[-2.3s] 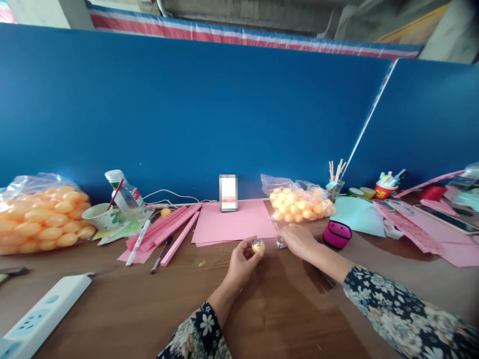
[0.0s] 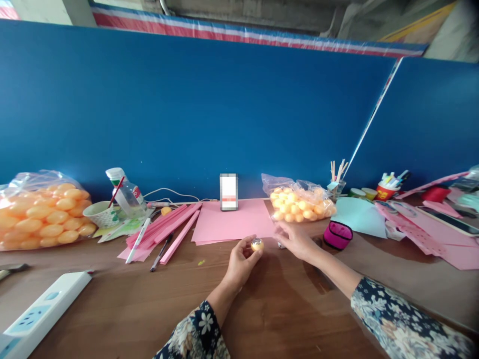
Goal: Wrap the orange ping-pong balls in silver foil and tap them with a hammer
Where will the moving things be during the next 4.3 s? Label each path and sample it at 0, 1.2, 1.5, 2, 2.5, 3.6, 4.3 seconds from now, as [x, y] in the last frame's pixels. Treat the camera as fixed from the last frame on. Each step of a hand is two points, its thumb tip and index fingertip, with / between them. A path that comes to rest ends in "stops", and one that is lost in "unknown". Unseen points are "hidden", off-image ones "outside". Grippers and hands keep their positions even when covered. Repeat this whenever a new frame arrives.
left hand: [264, 249]/[257, 235] [253, 242]/[248, 229] stops
right hand: [274, 235]/[276, 236] [260, 237]/[260, 238] [259, 239]/[258, 241] stops

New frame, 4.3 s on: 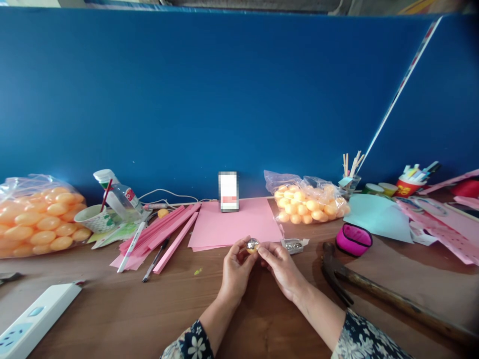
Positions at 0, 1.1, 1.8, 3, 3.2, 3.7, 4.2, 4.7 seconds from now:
left hand: [258, 253]/[249, 237] [257, 253]/[249, 238] [257, 253]/[249, 238] [257, 251]/[249, 237] [252, 248]/[246, 235] [244, 244]/[250, 238] [256, 251]/[251, 237] [253, 250]/[249, 233]

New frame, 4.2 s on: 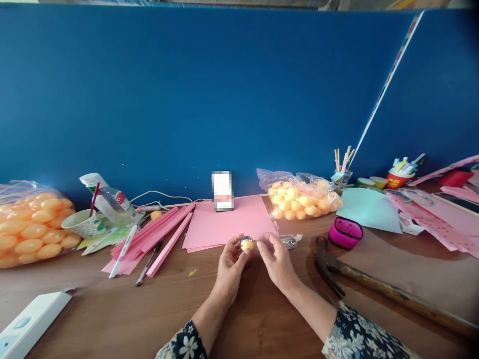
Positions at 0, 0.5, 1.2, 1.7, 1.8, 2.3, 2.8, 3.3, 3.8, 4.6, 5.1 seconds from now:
left hand: [249, 249]/[244, 235] [246, 248]/[242, 231] [247, 249]/[243, 234] [244, 246]/[246, 241] [243, 245]/[246, 241] [241, 244]/[245, 242] [244, 246]/[244, 246] [244, 245]/[247, 247] [245, 246]/[248, 246] [241, 244]/[247, 244] [242, 245]/[245, 242]
right hand: [259, 241]/[256, 242] [259, 244]/[253, 240] [252, 247]/[252, 238] [255, 242]/[252, 240] [254, 245]/[252, 240] [253, 248]/[255, 239] [257, 242]/[253, 241] [258, 242]/[254, 239] [257, 244]/[256, 239] [253, 249]/[253, 240] [261, 244]/[252, 242]

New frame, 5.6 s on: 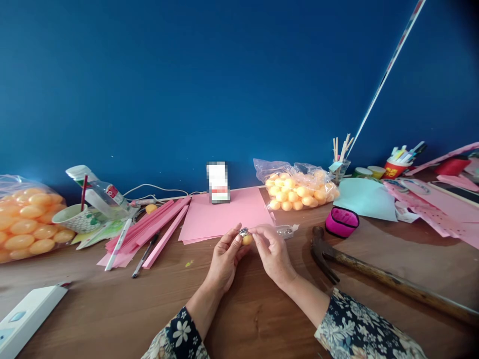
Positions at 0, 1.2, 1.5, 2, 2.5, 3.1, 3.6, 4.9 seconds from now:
left hand: [240, 237]/[240, 224] [243, 239]/[239, 224] [246, 241]/[239, 224] stops
right hand: [258, 233]/[251, 233] [256, 234]/[252, 236] [256, 235]/[252, 236] [256, 236]/[253, 236] [255, 234]/[252, 236] [255, 235]/[252, 234] [251, 236]/[249, 238] [249, 237]/[247, 240]

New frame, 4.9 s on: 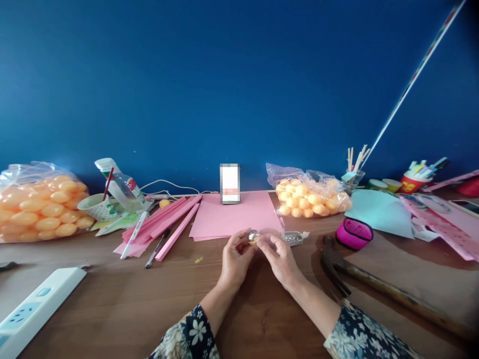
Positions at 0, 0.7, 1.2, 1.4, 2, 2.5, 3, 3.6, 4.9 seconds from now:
right hand: [260, 239]/[258, 242] [260, 240]/[258, 243] [260, 240]/[257, 243] [260, 240]/[258, 244] [259, 241]/[257, 244] [259, 241]/[256, 243] [259, 240]/[255, 236] [260, 240]/[256, 237] [261, 238]/[258, 232]

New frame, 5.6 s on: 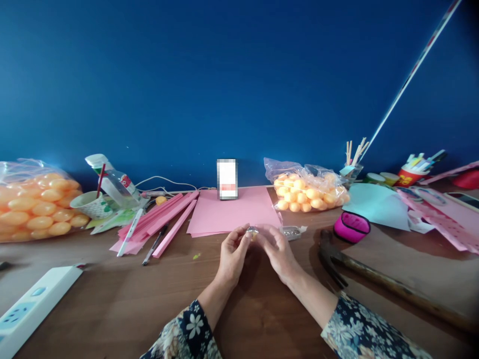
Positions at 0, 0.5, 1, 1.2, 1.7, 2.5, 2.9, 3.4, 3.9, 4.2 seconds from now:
right hand: [258, 234]/[255, 227] [257, 236]/[256, 228] [259, 234]/[256, 226] [258, 234]/[256, 226] [257, 234]/[253, 228] [257, 233]/[253, 232] [258, 233]/[254, 230] [296, 256]/[289, 240] [383, 291]/[376, 270] [373, 291]/[363, 274]

